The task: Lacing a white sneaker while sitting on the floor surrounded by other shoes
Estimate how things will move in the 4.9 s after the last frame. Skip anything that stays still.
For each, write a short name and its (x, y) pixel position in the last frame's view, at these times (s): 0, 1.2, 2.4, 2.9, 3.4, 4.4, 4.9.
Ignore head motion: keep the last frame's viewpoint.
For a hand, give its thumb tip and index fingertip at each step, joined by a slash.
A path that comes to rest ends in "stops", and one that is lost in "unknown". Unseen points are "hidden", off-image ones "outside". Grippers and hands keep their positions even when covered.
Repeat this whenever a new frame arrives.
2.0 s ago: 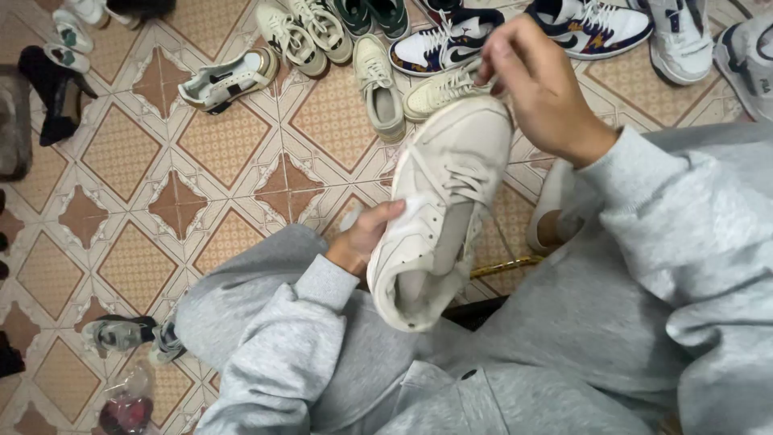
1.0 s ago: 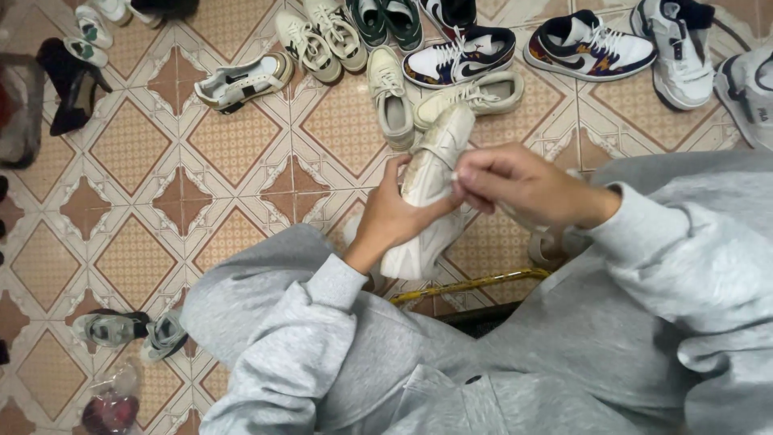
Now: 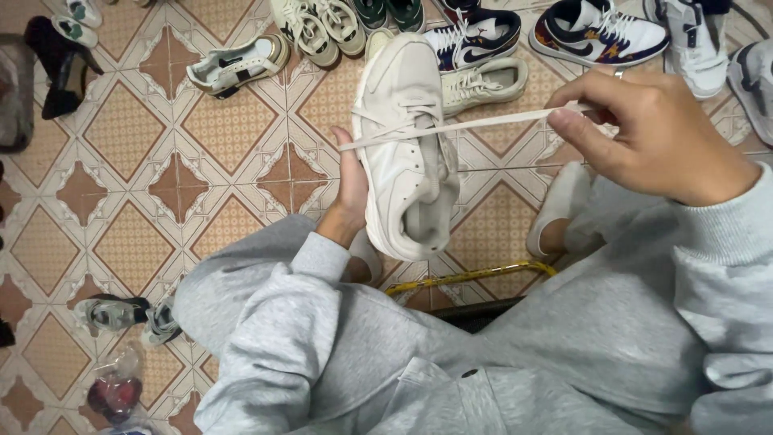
white sneaker: (405, 147) (416, 151) (427, 174) (424, 162) (426, 158) (424, 156) (420, 151)
white shoelace: (441, 128) (457, 106) (430, 141) (430, 142) (431, 142) (429, 150) (423, 139)
left hand: (331, 125)/(413, 116) (334, 125)/(416, 110) (361, 142)/(439, 130) (354, 142)/(429, 123) (354, 143)/(433, 124) (358, 144)/(419, 122) (350, 134)/(400, 119)
right hand: (557, 119)/(560, 106) (623, 1)/(625, 2) (471, 128)/(474, 113) (483, 129)/(491, 115) (479, 124)/(493, 109) (470, 128)/(491, 115) (453, 161)/(463, 123)

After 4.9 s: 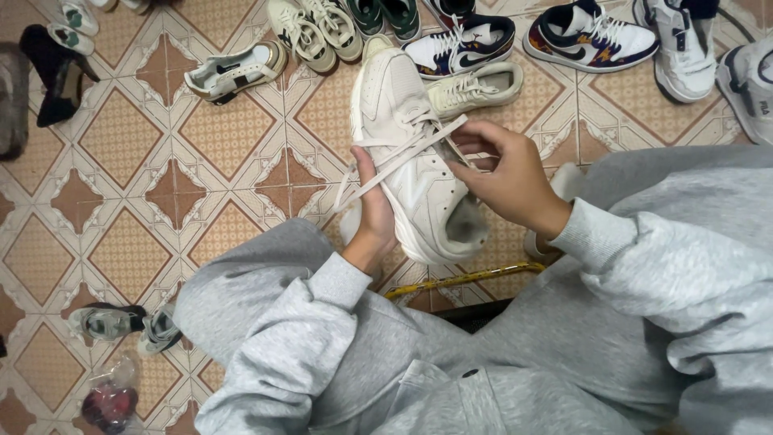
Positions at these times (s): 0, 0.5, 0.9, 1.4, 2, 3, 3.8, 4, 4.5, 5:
white sneaker: (413, 157) (423, 161) (423, 159) (413, 166) (413, 170) (465, 94) outside outside outside (496, 160)
white shoelace: (417, 145) (420, 136) (423, 135) (426, 146) (431, 151) (480, 114) (623, 95) (648, 103) (653, 113) (506, 193)
left hand: (343, 141)/(393, 125) (368, 124)/(400, 127) (412, 176)/(394, 205) (434, 168)/(430, 157) (436, 160)/(431, 164) (446, 175)/(445, 180) (478, 277)/(474, 286) (487, 304)/(484, 311) (485, 331)/(476, 337) (201, 154)/(232, 156)
right hand: (447, 167)/(455, 129) (463, 144)/(459, 128) (461, 144)/(459, 127) (443, 163)/(435, 145) (444, 165)/(435, 148) (508, 75)/(499, 64) outside outside outside (518, 137)/(510, 126)

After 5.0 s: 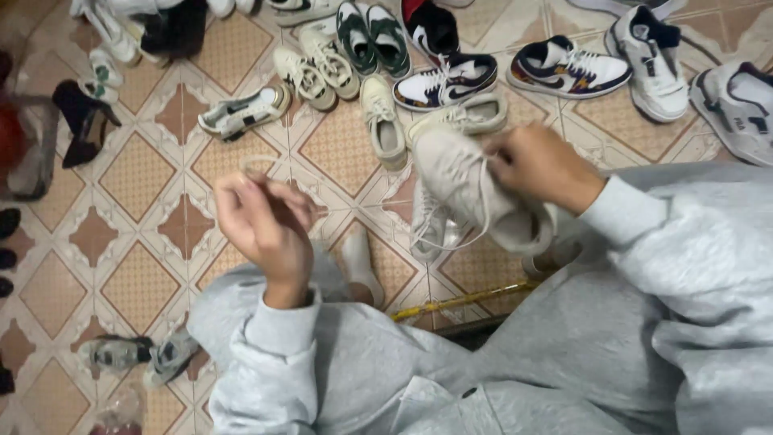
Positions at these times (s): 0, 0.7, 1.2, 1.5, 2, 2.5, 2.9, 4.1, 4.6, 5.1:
white sneaker: (479, 188) (419, 258) (414, 199) (417, 202) (406, 196) (400, 196) (399, 185) (389, 189) (375, 190) (385, 192)
white shoelace: (481, 205) (412, 237) (417, 166) (422, 163) (432, 170) (422, 168) (419, 169) hidden hidden hidden
left hand: (233, 180)/(256, 183) (368, 180)/(365, 171) (379, 205)/(378, 217) (381, 199)/(406, 202) (413, 225)/(413, 205) (407, 211)/(402, 193) (414, 203)/(388, 178) (390, 185)/(381, 190) (374, 184)/(366, 188) (389, 199)/(375, 190)
right hand: (496, 168)/(489, 159) (442, 241)/(430, 230) (437, 184)/(439, 168) (448, 181)/(444, 167) (464, 154)/(442, 154) (446, 174)/(438, 167) (449, 187)/(444, 184) unknown

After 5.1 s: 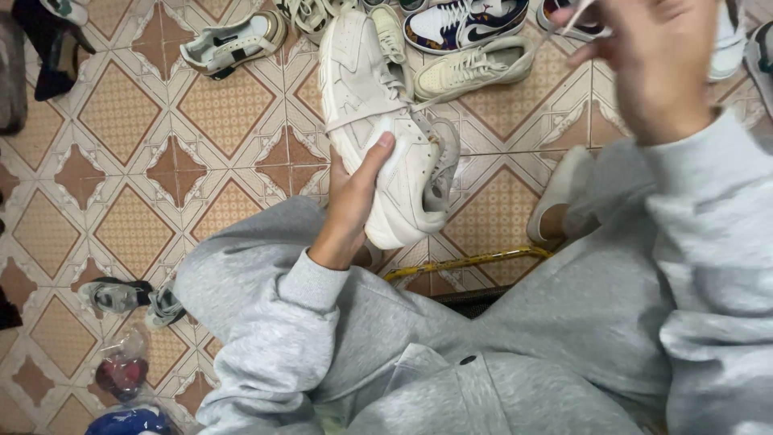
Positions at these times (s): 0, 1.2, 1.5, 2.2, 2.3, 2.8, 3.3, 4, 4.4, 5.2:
white sneaker: (380, 130) (385, 135) (383, 130) (379, 126) (382, 123) (386, 130) (386, 133) (384, 135) (388, 142) (369, 118)
white shoelace: hidden (411, 110) (411, 110) (411, 115) (411, 113) (412, 119) (417, 123) (416, 120) (418, 116) (439, 106)
left hand: (386, 143)/(369, 127) (396, 153)/(374, 128) (393, 153)/(368, 129) (401, 159)/(363, 122) (402, 160)/(363, 124) (418, 169)/(360, 127) (418, 174)/(364, 132) (412, 168)/(365, 129) (409, 155)/(381, 132) (376, 154)/(347, 122)

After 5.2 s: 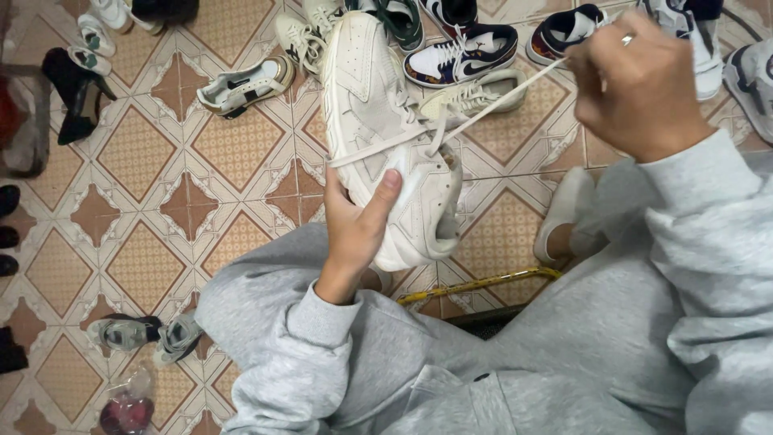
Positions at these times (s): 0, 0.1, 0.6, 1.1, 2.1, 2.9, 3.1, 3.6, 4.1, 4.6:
white sneaker: (386, 145) (380, 142) (364, 140) (366, 147) (399, 160) (393, 158) (399, 158) (409, 161) (455, 177) (434, 152)
white shoelace: (449, 133) (450, 127) (478, 113) (394, 147) (473, 182) (467, 176) (464, 179) (465, 185) (500, 178) (474, 154)
left hand: (393, 177)/(366, 149) (388, 177)/(358, 145) (376, 189)/(336, 143) (382, 201)/(350, 140) (412, 226)/(385, 160) (409, 219)/(379, 152) (416, 225)/(385, 156) (427, 235)/(382, 162) (454, 221)/(451, 196) (489, 202)/(472, 170)
right hand: (589, 53)/(588, 65) (624, 28)/(628, 41) (728, 4)/outside (509, 144)/(496, 117) (532, 169)/(533, 166) (521, 162)/(519, 143) (508, 155)/(523, 159) (513, 156)/(528, 159) (503, 152)/(540, 173) (489, 155)/(505, 165)

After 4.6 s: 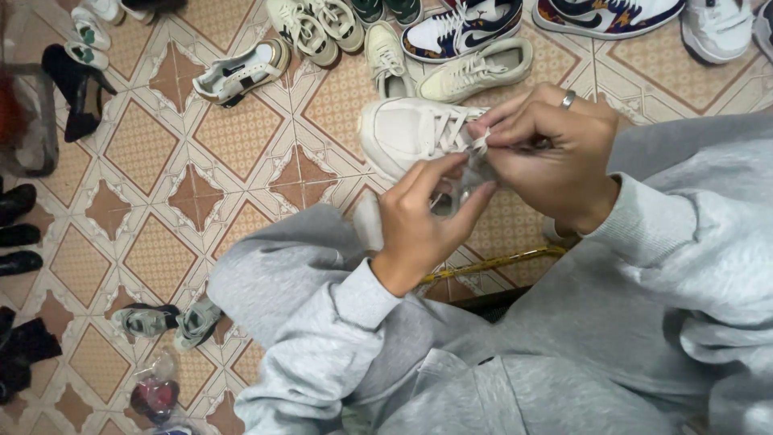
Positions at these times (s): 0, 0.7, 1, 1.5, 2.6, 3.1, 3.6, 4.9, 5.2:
white sneaker: (423, 139) (473, 137) (441, 117) (449, 118) (473, 288) (470, 305) (464, 296) (470, 300) (478, 307)
white shoelace: (465, 138) (483, 146) (468, 139) (456, 140) (503, 307) (526, 297) (535, 223) (485, 301) (496, 320)
left hand: (484, 188)/(463, 155) (478, 175)/(473, 162) (435, 153)/(432, 155) (400, 140)/(393, 154) (446, 325)/(440, 342) (459, 345)/(460, 350) (487, 342)/(466, 322) (478, 346)/(453, 320) (487, 352)/(468, 338)
right hand: (482, 139)/(497, 148) (483, 130)/(514, 149) (503, 131)/(531, 136) (529, 163)/(554, 163) (609, 312)/(638, 330) (746, 230)/(761, 231) outside (513, 320)/(523, 294) (529, 347)/(532, 345)

